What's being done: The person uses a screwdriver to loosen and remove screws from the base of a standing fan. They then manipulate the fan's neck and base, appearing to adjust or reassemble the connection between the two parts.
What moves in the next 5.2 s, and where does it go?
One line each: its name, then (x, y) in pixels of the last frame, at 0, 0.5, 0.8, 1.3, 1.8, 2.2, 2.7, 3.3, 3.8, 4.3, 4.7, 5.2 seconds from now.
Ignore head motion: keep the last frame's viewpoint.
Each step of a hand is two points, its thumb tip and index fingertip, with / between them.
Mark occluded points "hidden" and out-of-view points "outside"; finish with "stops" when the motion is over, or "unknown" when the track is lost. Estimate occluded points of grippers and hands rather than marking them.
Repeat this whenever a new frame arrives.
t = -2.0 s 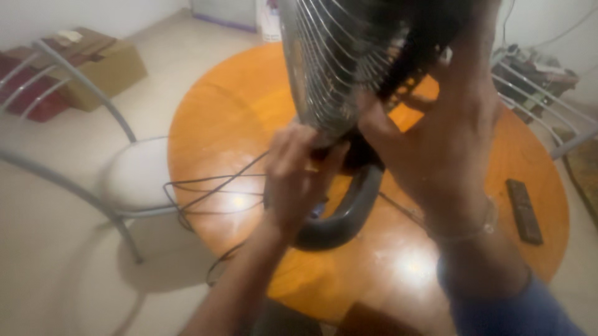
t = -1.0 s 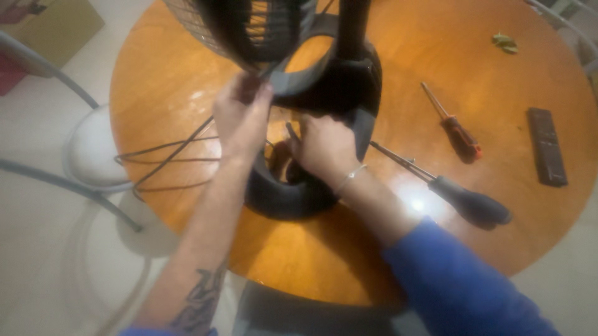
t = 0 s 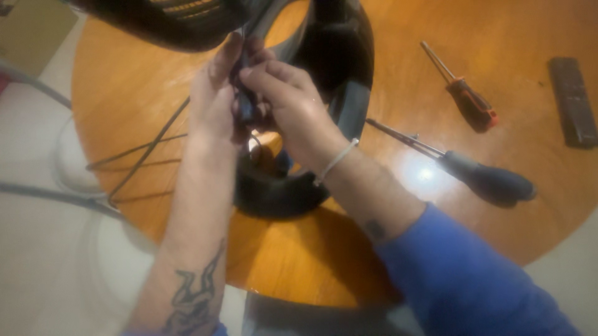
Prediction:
black electric fan: (276, 45) (277, 46) (278, 46) (281, 47) (281, 47) (277, 45) (275, 44) (273, 43) (271, 44) (260, 34) (267, 42) (270, 42)
small blue precision screwdriver: (245, 93) (247, 98) (249, 96) (253, 90) (249, 86) (241, 87) (236, 92) (229, 86) (238, 84) (234, 87) (237, 95) (236, 85)
left hand: (227, 38)/(258, 50) (230, 34)/(256, 42) (233, 33)/(260, 46) (236, 32)/(262, 47) (240, 30)/(259, 43) (227, 31)/(254, 43) (226, 39)/(250, 46) (220, 37)/(256, 61) (217, 40)/(256, 59) (218, 46)/(253, 60) (221, 46)/(253, 62) (223, 46)/(258, 57)
right hand: (250, 72)/(241, 81) (251, 71)/(240, 83) (253, 69)/(243, 81) (264, 67)/(242, 78) (261, 66)/(239, 65) (250, 77)/(235, 86) (233, 75)/(230, 77) (234, 83)/(232, 92) (241, 85)/(237, 85) (247, 86)/(243, 91) (239, 83)/(237, 89) (239, 84)/(239, 90)

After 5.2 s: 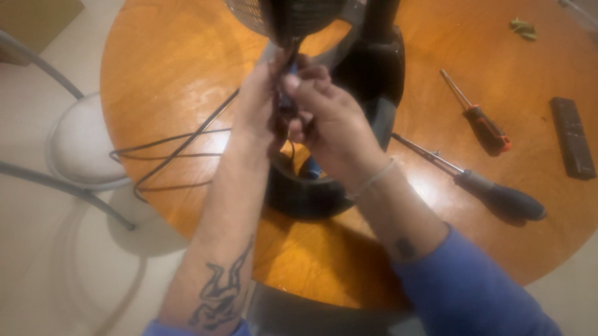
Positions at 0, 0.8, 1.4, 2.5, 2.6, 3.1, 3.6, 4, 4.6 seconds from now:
black electric fan: (320, 47) (317, 43) (317, 43) (319, 44) (319, 45) (321, 46) (320, 48) (313, 44) (296, 42)
left hand: (274, 45)/(305, 60) (273, 33)/(307, 63) (277, 39)/(313, 68) (278, 42)/(311, 61) (277, 40)/(310, 60) (285, 36)/(314, 63) (286, 40)/(309, 59) (286, 40)/(307, 58) (278, 45)/(299, 45)
right hand: (290, 83)/(285, 89) (284, 82)/(282, 93) (288, 80)/(287, 89) (293, 85)/(288, 90) (290, 84)/(289, 89) (301, 82)/(287, 94) (285, 83)/(285, 95) (333, 45)/(325, 45) (318, 14)/(305, 1)

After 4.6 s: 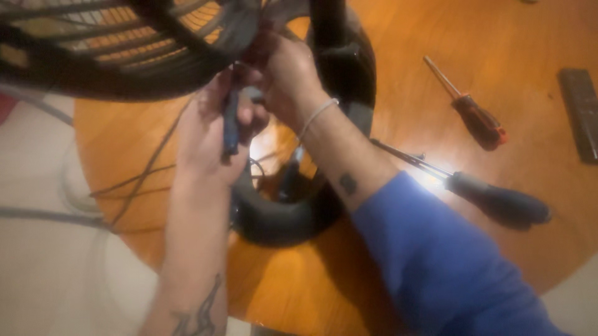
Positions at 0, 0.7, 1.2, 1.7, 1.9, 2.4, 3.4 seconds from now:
black electric fan: (248, 61) (242, 66) (242, 70) (244, 68) (243, 65) (239, 60) (236, 58)
left hand: (214, 73)/(237, 70) (220, 71)/(241, 71) (222, 67)/(252, 76) (235, 72)/(250, 80) (237, 66)/(250, 77) (225, 61)/(237, 77) (221, 62)/(241, 75)
right hand: (262, 29)/(248, 17) (255, 30)/(243, 7) (256, 30)/(238, 10) (264, 15)/(234, 15) (263, 17)/(235, 13) (252, 25)/(235, 14) (251, 30)/(230, 17)

